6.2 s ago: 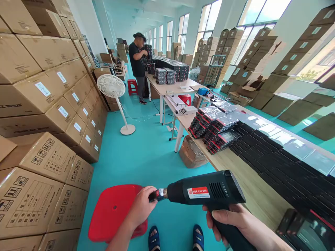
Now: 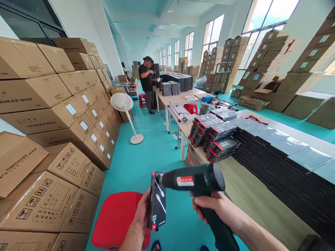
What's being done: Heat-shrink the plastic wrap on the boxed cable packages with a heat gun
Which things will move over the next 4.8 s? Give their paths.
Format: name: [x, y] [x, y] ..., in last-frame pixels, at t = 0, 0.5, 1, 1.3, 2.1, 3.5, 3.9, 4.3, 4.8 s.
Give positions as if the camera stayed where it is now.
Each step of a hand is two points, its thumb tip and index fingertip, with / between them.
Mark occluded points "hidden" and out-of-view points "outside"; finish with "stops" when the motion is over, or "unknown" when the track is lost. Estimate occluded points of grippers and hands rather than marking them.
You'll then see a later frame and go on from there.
black heat gun: [196, 180] [185, 200] [193, 201] [199, 179] [202, 168] [193, 194] [186, 199] [184, 202] [197, 188]
plastic-wrapped black cable box: [158, 201] [157, 201] [159, 202] [160, 202] [158, 201] [141, 184] [142, 187] [140, 188] [143, 187]
right hand: [196, 202]/[195, 203] [195, 221]/[199, 224] [198, 225]/[201, 231] [199, 199]/[196, 201] [202, 186]/[200, 185] [189, 221]/[190, 227] [185, 221]/[187, 227] [187, 222]/[189, 228] [195, 206]/[191, 205]

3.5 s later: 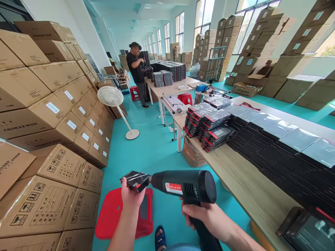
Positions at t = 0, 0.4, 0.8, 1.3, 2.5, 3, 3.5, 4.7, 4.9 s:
black heat gun: [186, 187] [180, 192] [177, 196] [190, 180] [191, 186] [189, 171] [181, 212] [205, 180] [189, 186]
plastic-wrapped black cable box: [136, 181] [137, 183] [135, 184] [138, 183] [145, 190] [151, 200] [148, 198] [153, 207] [154, 207]
left hand: [125, 178]/[132, 171] [127, 181]/[132, 174] [126, 182]/[131, 178] [126, 182]/[132, 175] [140, 188]/[143, 184] [146, 192]/[150, 192] [143, 192]/[145, 191] [149, 190]/[159, 191] [152, 189]/[158, 191]
right hand: [183, 214]/[184, 218] [178, 214]/[182, 219] [180, 216]/[183, 220] [188, 198]/[185, 197] [188, 206]/[185, 206] [190, 188]/[187, 188] [194, 235]/[192, 230] [202, 188]/[197, 192] [193, 208]/[190, 208]

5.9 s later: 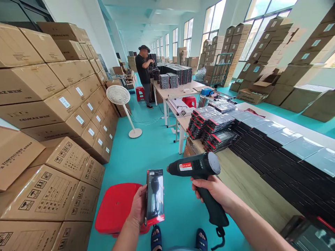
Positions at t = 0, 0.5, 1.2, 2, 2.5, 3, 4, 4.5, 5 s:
black heat gun: [197, 167] [197, 165] [186, 216] [191, 181] [203, 186] [200, 186] [181, 185] [194, 177] [185, 184]
plastic-wrapped black cable box: [154, 197] [156, 195] [148, 188] [143, 184] [139, 182] [141, 182] [145, 189] [150, 186] [145, 187]
left hand: [150, 184]/[159, 183] [151, 182]/[158, 183] [143, 178]/[151, 175] [132, 182]/[138, 176] [135, 183]/[136, 173] [136, 183]/[138, 175] [145, 191]/[149, 184] stops
right hand: [191, 181]/[190, 182] [191, 182]/[191, 182] [201, 233]/[200, 231] [185, 201]/[184, 201] [205, 205]/[199, 204] [199, 206]/[197, 208] [185, 205]/[186, 203] [191, 195]/[190, 193] [187, 204]/[185, 202]

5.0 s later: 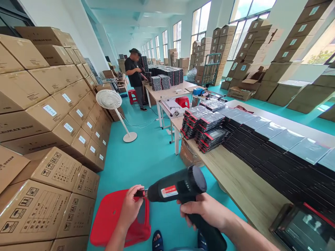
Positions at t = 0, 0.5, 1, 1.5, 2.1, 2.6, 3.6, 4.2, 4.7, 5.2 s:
black heat gun: [179, 187] [183, 181] [176, 173] [176, 210] [164, 193] [170, 172] [178, 183] [178, 179] [170, 182] [173, 183]
plastic-wrapped black cable box: [141, 193] [141, 192] [141, 199] [135, 197] [142, 201] [142, 202] [144, 194] [145, 194] [144, 194] [139, 193]
left hand: [142, 196]/[143, 188] [139, 194]/[142, 187] [136, 194]/[138, 194] [129, 193]/[132, 192] [137, 187]/[146, 186] [138, 188]/[146, 186] [142, 195]/[142, 187] [143, 199]/[143, 190] [143, 199]/[142, 189] [139, 199]/[140, 192]
right hand: [181, 208]/[179, 206] [184, 198]/[182, 196] [173, 193]/[173, 192] [183, 238]/[184, 237] [173, 215]/[173, 212] [167, 191]/[168, 189] [176, 206]/[175, 203] [175, 199]/[175, 196] [171, 206]/[171, 202] [175, 202]/[175, 199]

